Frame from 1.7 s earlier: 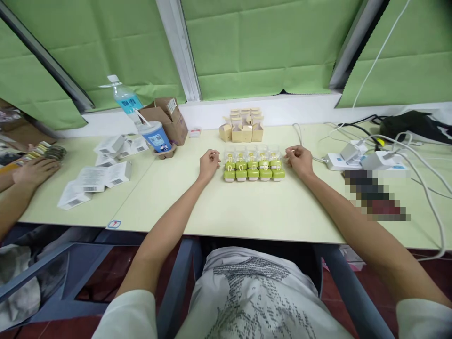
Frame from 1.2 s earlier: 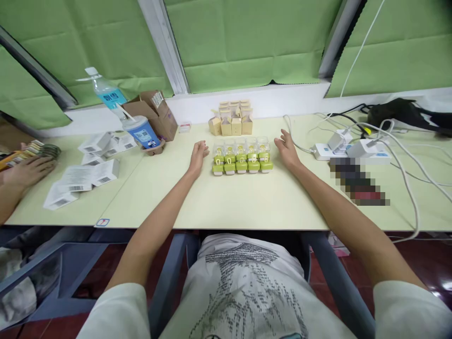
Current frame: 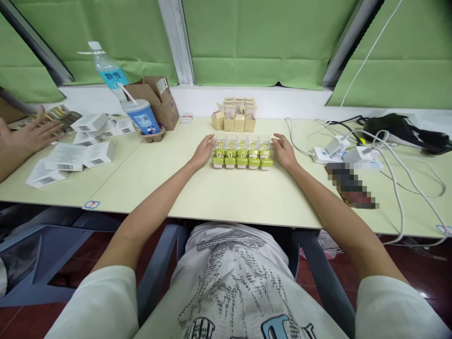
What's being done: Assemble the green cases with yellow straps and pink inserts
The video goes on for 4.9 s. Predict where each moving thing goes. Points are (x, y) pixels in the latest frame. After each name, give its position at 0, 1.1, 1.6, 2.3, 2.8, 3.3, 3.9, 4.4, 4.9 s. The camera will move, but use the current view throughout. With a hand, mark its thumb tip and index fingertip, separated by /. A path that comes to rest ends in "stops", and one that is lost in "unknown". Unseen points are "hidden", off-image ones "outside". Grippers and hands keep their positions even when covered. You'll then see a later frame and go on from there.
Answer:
green case with yellow strap: (220, 153) (213, 130) (222, 130) (221, 132) (221, 136) (219, 143) (222, 142) hidden hidden
green case with yellow strap: (218, 162) (218, 162) (218, 162) (218, 162) (218, 162) (218, 162) (218, 162) (218, 161) (221, 134)
left hand: (217, 137)/(216, 137) (212, 123)/(214, 122) (219, 124)/(223, 123) (220, 127)/(226, 129) (224, 133)/(223, 131) (228, 138)/(222, 135) (222, 140)/(222, 136) (219, 166)/(217, 155) (216, 142)/(219, 132)

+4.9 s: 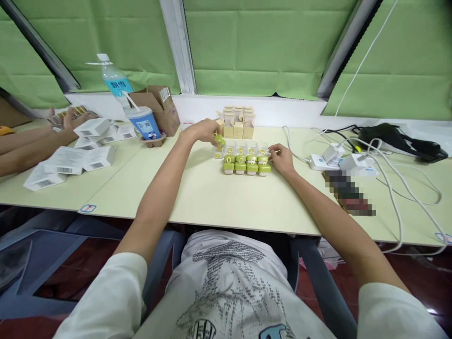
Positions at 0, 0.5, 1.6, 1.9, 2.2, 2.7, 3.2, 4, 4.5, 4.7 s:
green case with yellow strap: (220, 140) (221, 146) (220, 146) (220, 148) (220, 149) (221, 146) (220, 145) (220, 148) stops
green case with yellow strap: (230, 159) (230, 159) (230, 159) (230, 159) (230, 159) (230, 159) (230, 159) (229, 158) (230, 146) (233, 133)
left hand: (215, 148)/(218, 139) (216, 153)/(220, 145) (219, 153)/(220, 144) (219, 151)/(221, 144) (216, 152)/(221, 147) (221, 161)/(228, 136) (221, 156)/(228, 133) (229, 160)/(228, 158) (225, 138)/(233, 138) (228, 129)/(233, 130)
right hand: (269, 151)/(268, 150) (269, 151)/(268, 151) (270, 151)/(268, 150) (270, 152)/(268, 150) (269, 151)/(268, 150) (268, 150)/(269, 145) (264, 148)/(264, 142) (268, 146)/(268, 145) (266, 135)/(261, 136) (245, 140)/(245, 141)

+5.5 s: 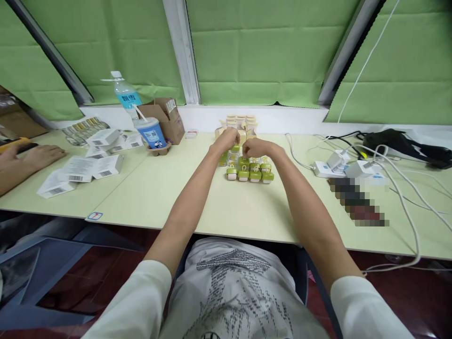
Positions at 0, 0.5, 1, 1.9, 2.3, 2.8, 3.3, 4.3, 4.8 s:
green case with yellow strap: (244, 164) (246, 142) (244, 147) (244, 152) stops
left hand: (233, 143)/(238, 145) (234, 144)/(239, 145) (233, 146)/(238, 148) (238, 152)/(240, 144) (238, 152)/(239, 147) (235, 153)/(234, 144) (234, 155)/(233, 152) (234, 155)/(232, 151) (232, 153)/(223, 150)
right hand: (248, 157)/(246, 157) (247, 139)/(246, 138) (243, 146)/(244, 144) (239, 148)/(244, 149) (242, 147)/(244, 150) (253, 145)/(252, 143) (256, 155)/(253, 151) (257, 155)/(256, 152) (259, 156)/(268, 149)

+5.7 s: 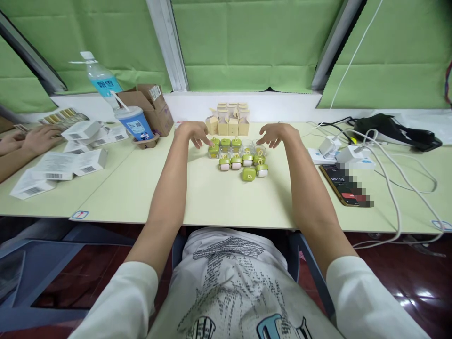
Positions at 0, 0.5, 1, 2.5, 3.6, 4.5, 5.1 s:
green case with yellow strap: (225, 164) (224, 163) (224, 164) (225, 150) stops
green case with yellow strap: (236, 163) (236, 162) (236, 163) (237, 149) (234, 146) (235, 149) (235, 151)
left hand: (213, 146)/(209, 136) (229, 162)/(228, 157) (225, 161)/(227, 157) (225, 149)/(226, 144) (225, 155)/(226, 146) (226, 155)/(226, 147) (228, 153)/(226, 145)
right hand: (252, 145)/(260, 136) (230, 164)/(228, 158) (235, 162)/(234, 158) (243, 141)/(238, 142) (235, 158)/(229, 145) (235, 160)/(232, 148) (239, 151)/(233, 147)

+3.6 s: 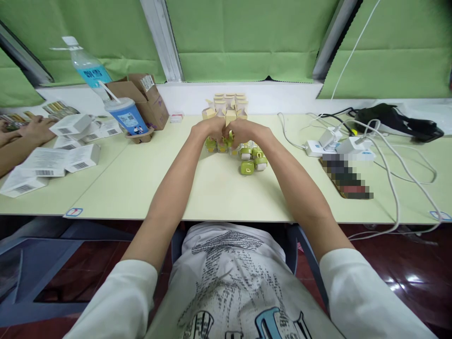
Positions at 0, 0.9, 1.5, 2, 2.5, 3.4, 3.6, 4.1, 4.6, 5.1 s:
green case with yellow strap: (245, 153) (245, 153) (245, 153) (245, 153) (245, 153) (245, 153) (245, 153) (247, 155) (250, 126) (247, 131)
green case with yellow strap: (257, 153) (257, 153) (257, 153) (257, 153) (257, 153) (257, 153) (258, 152) (258, 149) (264, 123) (260, 131)
left hand: (222, 149)/(224, 140) (224, 149)/(224, 140) (226, 147)/(223, 138) (217, 150)/(217, 125) (216, 150)/(215, 132) (239, 145)/(245, 137) (242, 145)/(250, 140) (244, 148)/(252, 145) (247, 119)/(252, 121) (246, 126)/(251, 130)
right hand: (233, 151)/(227, 138) (233, 154)/(230, 142) (237, 145)/(231, 141) (238, 142)/(230, 139) (236, 149)/(235, 139) (256, 149)/(259, 144) (252, 151)/(256, 144) (259, 150)/(256, 141) (259, 117)/(268, 115) (255, 128)/(260, 125)

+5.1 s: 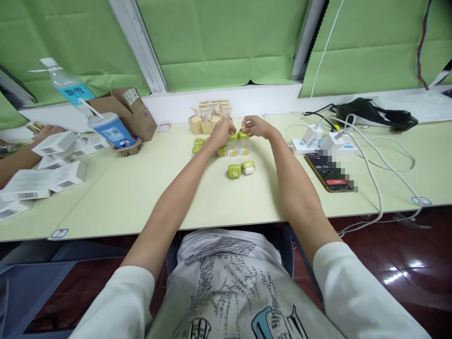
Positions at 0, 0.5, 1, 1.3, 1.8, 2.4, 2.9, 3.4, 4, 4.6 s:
green case with yellow strap: (234, 171) (234, 171) (234, 171) (234, 171) (234, 171) (234, 171) (235, 164) (234, 137) (232, 145) (234, 148)
green case with yellow strap: (248, 168) (248, 168) (248, 168) (248, 168) (248, 168) (248, 168) (248, 168) (246, 137) (244, 141) (245, 143)
left hand: (231, 131)/(237, 134) (233, 133)/(237, 136) (232, 135)/(238, 136) (232, 138)/(235, 138) (232, 139)/(236, 139) (231, 169)/(233, 162) (231, 165)/(236, 164) (226, 129)/(232, 132) (228, 140)/(232, 142) (233, 146)/(235, 146)
right hand: (239, 132)/(244, 129) (241, 131)/(245, 126) (240, 140)/(243, 133) (240, 142)/(241, 137) (237, 142)/(239, 138) (244, 162)/(243, 154) (244, 170)/(242, 160) (243, 138)/(248, 132) (241, 144)/(247, 136) (244, 148)/(246, 139)

